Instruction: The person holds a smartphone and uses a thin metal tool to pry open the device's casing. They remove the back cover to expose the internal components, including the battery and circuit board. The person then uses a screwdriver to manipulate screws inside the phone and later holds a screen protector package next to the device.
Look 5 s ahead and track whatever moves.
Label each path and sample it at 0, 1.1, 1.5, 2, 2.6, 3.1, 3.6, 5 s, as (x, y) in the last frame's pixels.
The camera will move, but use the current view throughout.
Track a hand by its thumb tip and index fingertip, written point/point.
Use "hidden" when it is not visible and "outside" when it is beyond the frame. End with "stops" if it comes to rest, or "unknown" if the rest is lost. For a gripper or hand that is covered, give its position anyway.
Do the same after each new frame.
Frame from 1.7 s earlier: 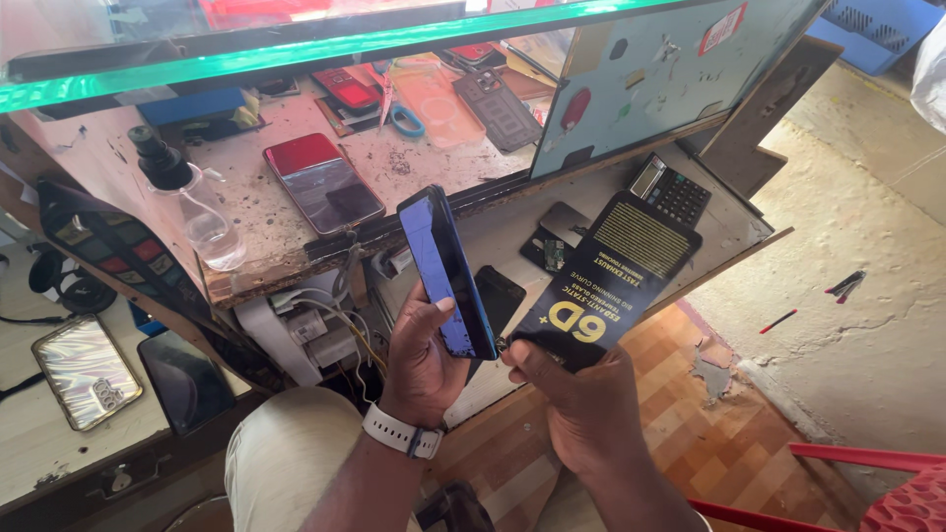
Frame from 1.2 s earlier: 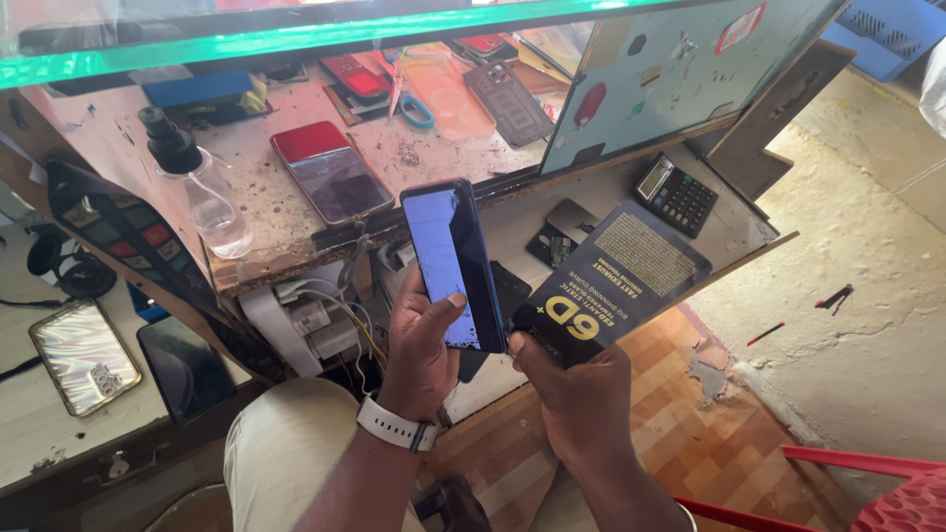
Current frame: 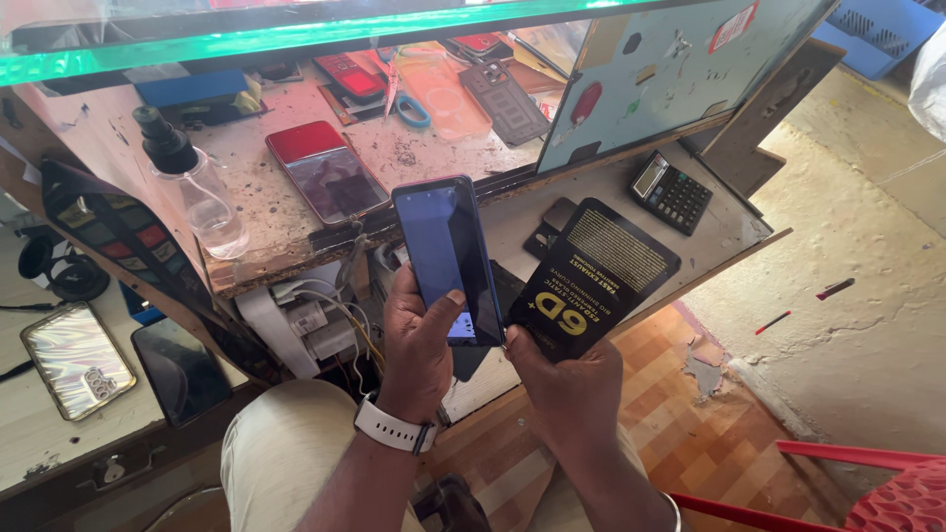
black 6D screen protector package: (594, 281) (593, 274) (587, 274) (565, 271) (546, 271) (537, 276) (487, 319) (650, 242)
left hand: (457, 293)/(449, 257) (456, 290)/(447, 255) (458, 292)/(448, 257) (461, 292)/(450, 264) (461, 291)/(450, 272) (458, 289)/(445, 268) (465, 292)/(448, 276) (462, 285)/(449, 261)
right hand: (511, 333)/(517, 332) (509, 331)/(514, 325) (507, 331)/(512, 329) (506, 331)/(511, 330) (502, 328)/(510, 324) (501, 323)/(507, 317) (500, 367)/(487, 321) (513, 300)/(513, 274)

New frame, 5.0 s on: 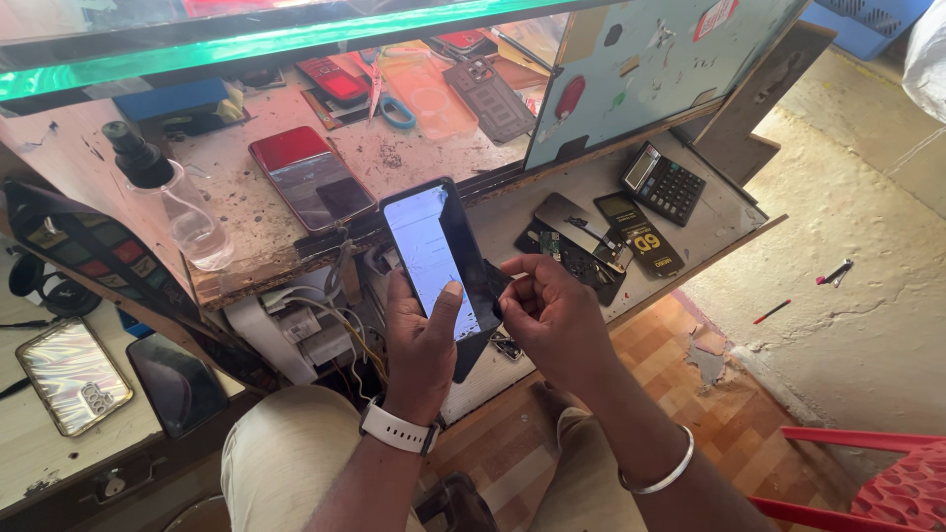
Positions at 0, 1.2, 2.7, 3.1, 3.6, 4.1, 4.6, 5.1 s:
smartphone with cracked screen: (440, 262) (445, 262) (450, 263) (452, 273) (501, 310) (506, 324) (508, 325) (502, 342)
small SIM card tray: hidden hidden (506, 304) (526, 290) hidden hidden hidden (494, 303)
left hand: (453, 287)/(439, 263) (456, 288)/(446, 265) (457, 283)/(447, 273) (458, 291)/(451, 260) (491, 308)/(511, 273) (498, 319)/(522, 293) (500, 321)/(519, 302) (498, 326)/(514, 322)
right hand: (505, 300)/(504, 273) (502, 302)/(499, 280) (523, 306)/(503, 297) (524, 296)/(520, 277) (514, 362)/(523, 343) (513, 374)/(520, 363) (511, 396)/(514, 388) (510, 369)/(527, 334)

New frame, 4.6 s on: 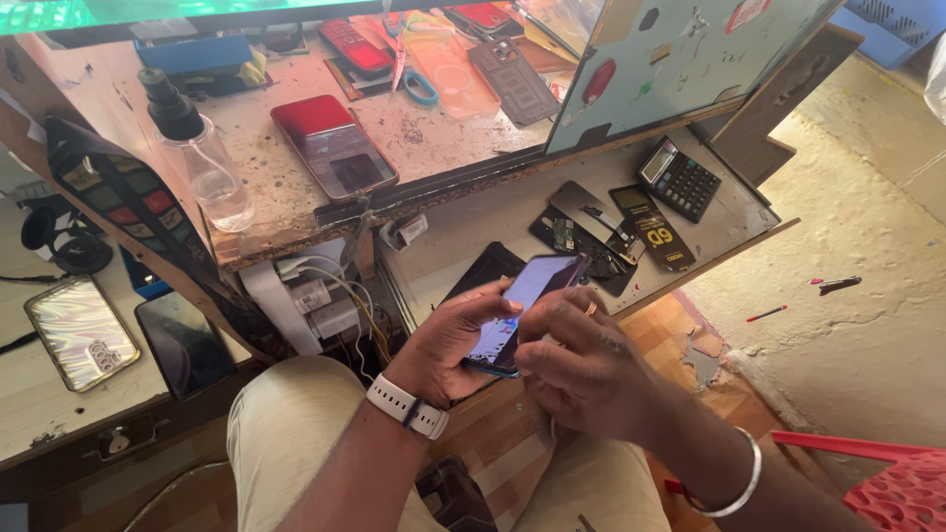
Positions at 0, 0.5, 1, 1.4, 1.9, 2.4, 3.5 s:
smartphone with cracked screen: (523, 307) (516, 324) (504, 334) (527, 289) (513, 303) (522, 322) (472, 299)
blue-edged phone back housing: hidden hidden hidden (530, 293) (515, 309) (524, 329) (615, 220)
left hand: (515, 303)/(533, 286) (511, 309)/(526, 306) (512, 300)/(524, 306) (526, 319)/(504, 338) (516, 293)/(520, 257) (527, 308)/(523, 239) (412, 237)/(489, 252)
right hand: (524, 377)/(529, 368) (524, 350)/(545, 316) (525, 355)/(533, 326) (545, 256)/(553, 257) (531, 273)/(546, 265) (548, 281)/(549, 277) (648, 216)/(661, 203)

